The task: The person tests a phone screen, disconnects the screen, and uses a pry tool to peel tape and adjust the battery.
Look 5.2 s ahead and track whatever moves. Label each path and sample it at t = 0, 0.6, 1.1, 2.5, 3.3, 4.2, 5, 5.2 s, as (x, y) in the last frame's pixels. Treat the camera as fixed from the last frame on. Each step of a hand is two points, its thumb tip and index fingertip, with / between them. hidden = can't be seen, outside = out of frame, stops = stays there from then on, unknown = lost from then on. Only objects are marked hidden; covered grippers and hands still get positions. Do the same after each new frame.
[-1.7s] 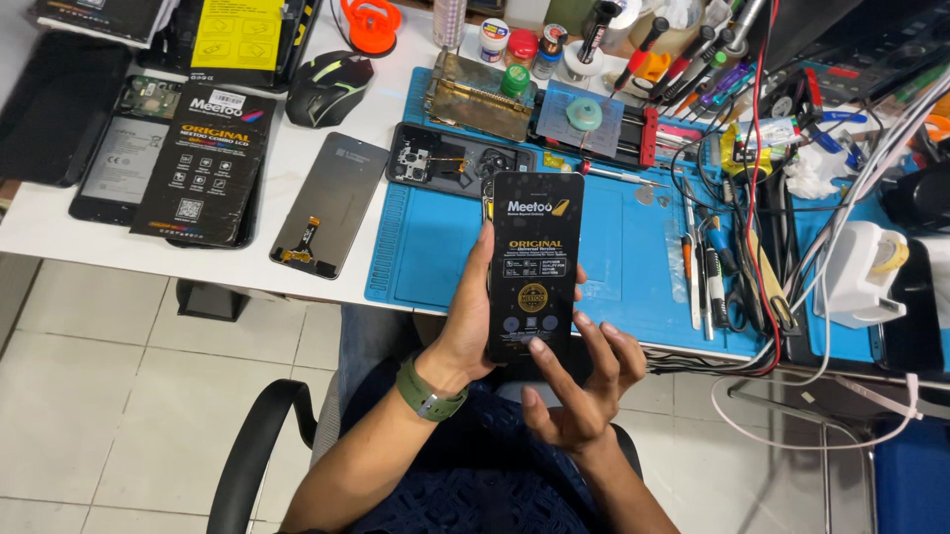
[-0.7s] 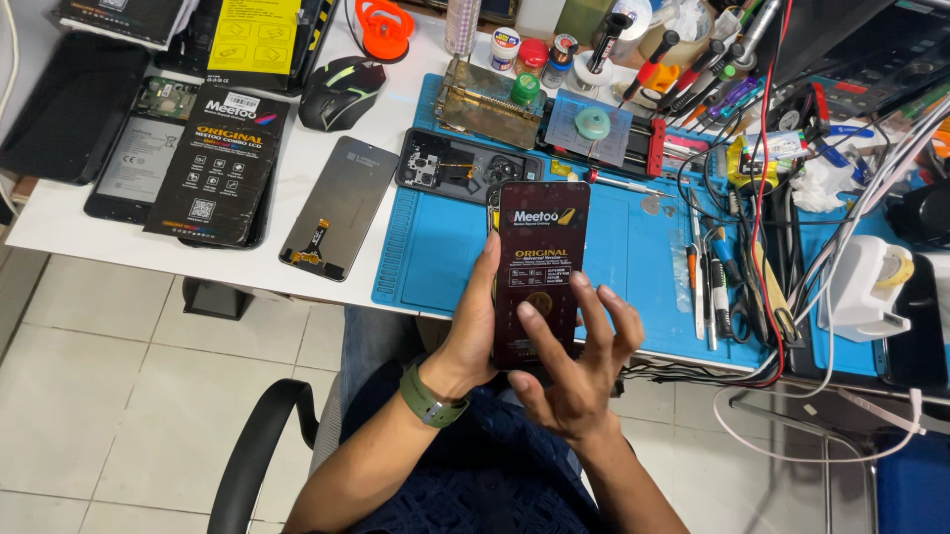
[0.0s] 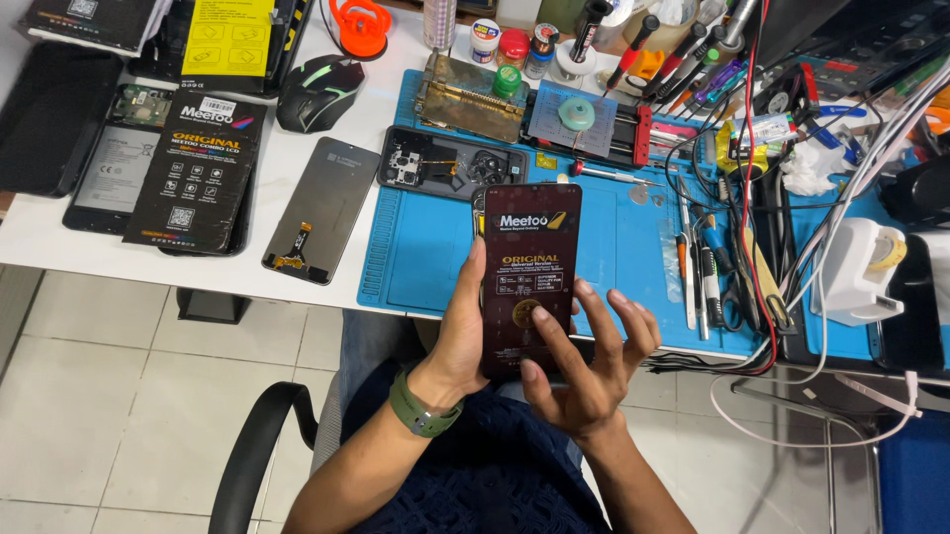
left hand: (480, 230)/(563, 260) (475, 238)/(570, 266) (482, 249)/(568, 272) (489, 244)/(577, 274) (485, 242)/(575, 269) (487, 241)/(575, 273) (497, 235)/(579, 266) (497, 235)/(574, 260)
right hand: (523, 375)/(534, 322) (546, 370)/(557, 323) (506, 381)/(507, 339) (517, 384)/(518, 343) (558, 377)/(556, 340) (530, 388)/(526, 352) (564, 365)/(572, 319) (564, 361)/(572, 312)

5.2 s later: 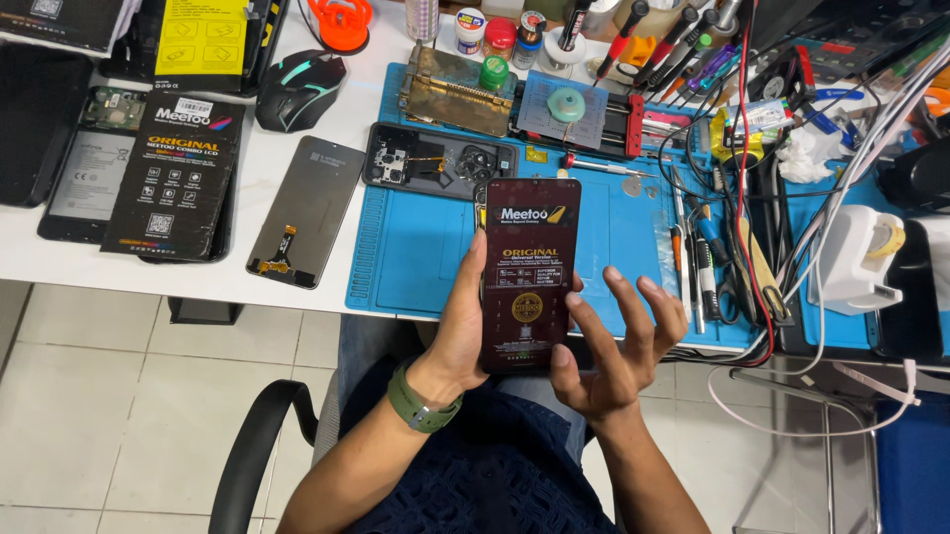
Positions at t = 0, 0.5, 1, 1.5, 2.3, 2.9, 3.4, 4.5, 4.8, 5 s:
phone with Meetoo replacement screen: (530, 276) (526, 268) (533, 284) (536, 290) (525, 285) (533, 290) (518, 276) (497, 282) (504, 290) (506, 289)
left hand: (485, 231)/(566, 256) (476, 236)/(568, 265) (490, 242)/(571, 275) (499, 249)/(565, 267) (480, 250)/(539, 261) (494, 260)/(563, 277) (466, 247)/(564, 272) (443, 303)/(515, 269) (452, 317)/(500, 286) (457, 314)/(512, 278)
right hand: (557, 359)/(565, 309) (552, 413)/(543, 368) (593, 330)/(599, 272) (563, 306)/(538, 268) (524, 308)/(518, 244) (557, 311)/(562, 242) (609, 384)/(571, 362) (519, 349)/(537, 263) (503, 376)/(500, 291) (511, 357)/(520, 271)

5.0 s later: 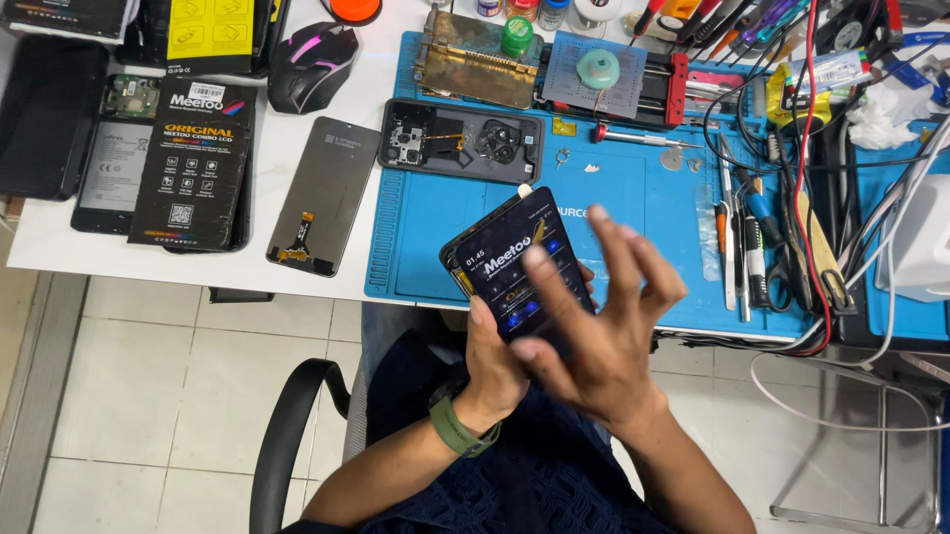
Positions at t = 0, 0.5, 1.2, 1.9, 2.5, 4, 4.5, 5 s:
phone with Meetoo replacement screen: (524, 279) (524, 288) (538, 288) (535, 286) (538, 298) (470, 266) (459, 255) (536, 267)
left hand: (472, 306)/(531, 266) (473, 312)/(529, 266) (503, 325)/(532, 293) (490, 327)/(525, 292) (491, 326)/(534, 294) (398, 295)/(511, 247) (383, 279)/(492, 231) (492, 221)/(582, 258)
right hand: (524, 359)/(535, 265) (534, 356)/(538, 269) (530, 344)/(532, 247) (527, 346)/(529, 248) (543, 335)/(540, 240) (526, 392)/(531, 315) (509, 426)/(507, 358) (558, 412)/(568, 342)

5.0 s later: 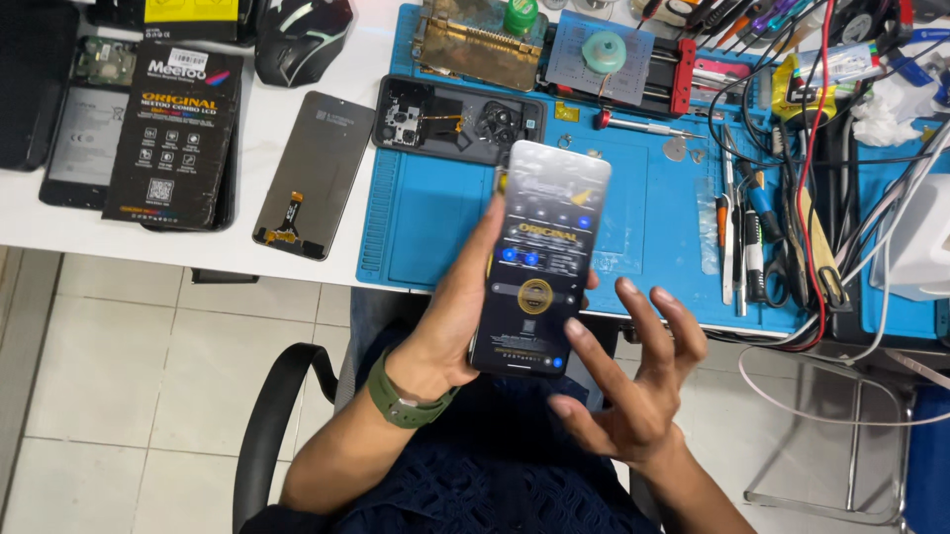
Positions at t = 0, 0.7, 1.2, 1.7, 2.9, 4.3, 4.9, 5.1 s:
phone with Meetoo replacement screen: (540, 260) (587, 312) (588, 325) (586, 321) (556, 277) (553, 273) stops
left hand: (496, 210)/(587, 251) (565, 252)/(632, 302) (562, 271)/(631, 322) (561, 267)/(622, 302) (497, 242)/(598, 266) (491, 239)/(595, 260) (487, 237)/(589, 253) (487, 234)/(591, 250)
right hand: (558, 409)/(570, 338) (583, 423)/(566, 329) (617, 376)/(603, 266) (587, 411)/(563, 321) (575, 383)/(582, 317) (547, 408)/(552, 355) (574, 391)/(576, 343) (590, 384)/(591, 338)

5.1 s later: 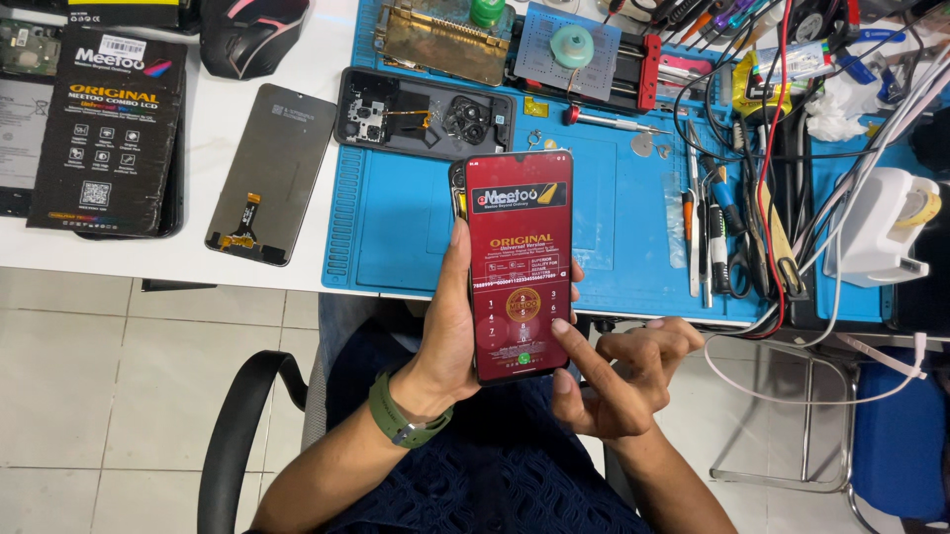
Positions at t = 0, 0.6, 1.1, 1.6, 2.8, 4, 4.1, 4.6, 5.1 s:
phone with Meetoo replacement screen: (521, 267) (518, 268) (520, 269) (523, 273) (529, 281) (528, 278) (521, 277) (495, 270) (510, 286)
left hand: (458, 233)/(563, 247) (456, 235)/(562, 250) (456, 234)/(563, 252) (462, 240)/(564, 256) (469, 246)/(569, 265) (467, 250)/(553, 245) (459, 252)/(561, 259) (430, 280)/(531, 257) (446, 282)/(556, 277)
right hand: (565, 382)/(565, 335) (530, 408)/(527, 358) (570, 396)/(563, 352) (581, 406)/(578, 340) (619, 324)/(618, 278) (540, 390)/(527, 340) (557, 380)/(551, 329) (512, 384)/(522, 318) (591, 343)/(596, 284)

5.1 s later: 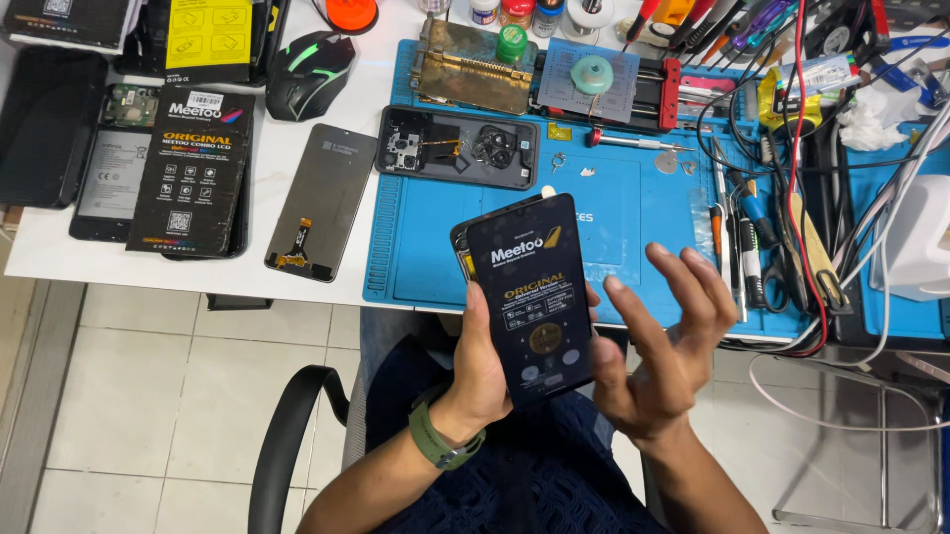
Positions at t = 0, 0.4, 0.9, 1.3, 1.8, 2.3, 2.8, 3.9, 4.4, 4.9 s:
phone with Meetoo replacement screen: (531, 300) (541, 297) (539, 299) (516, 285) (532, 304) (533, 305) (534, 308) (536, 300) (542, 308) (536, 303)
left hand: (470, 295)/(577, 291) (482, 269)/(587, 290) (481, 270)/(586, 292) (455, 286)/(546, 254) (470, 303)/(561, 271) (469, 304)/(562, 271) (473, 306)/(566, 276) (480, 279)/(571, 284) (490, 285)/(571, 299) (481, 280)/(572, 295)
right hand: (607, 351)/(611, 295) (581, 433)/(564, 385) (598, 437)/(585, 391) (609, 385)/(589, 353) (601, 382)/(560, 370) (597, 384)/(560, 363) (599, 383)/(564, 366) (614, 397)/(565, 363) (584, 378)/(591, 288) (606, 424)/(558, 392)

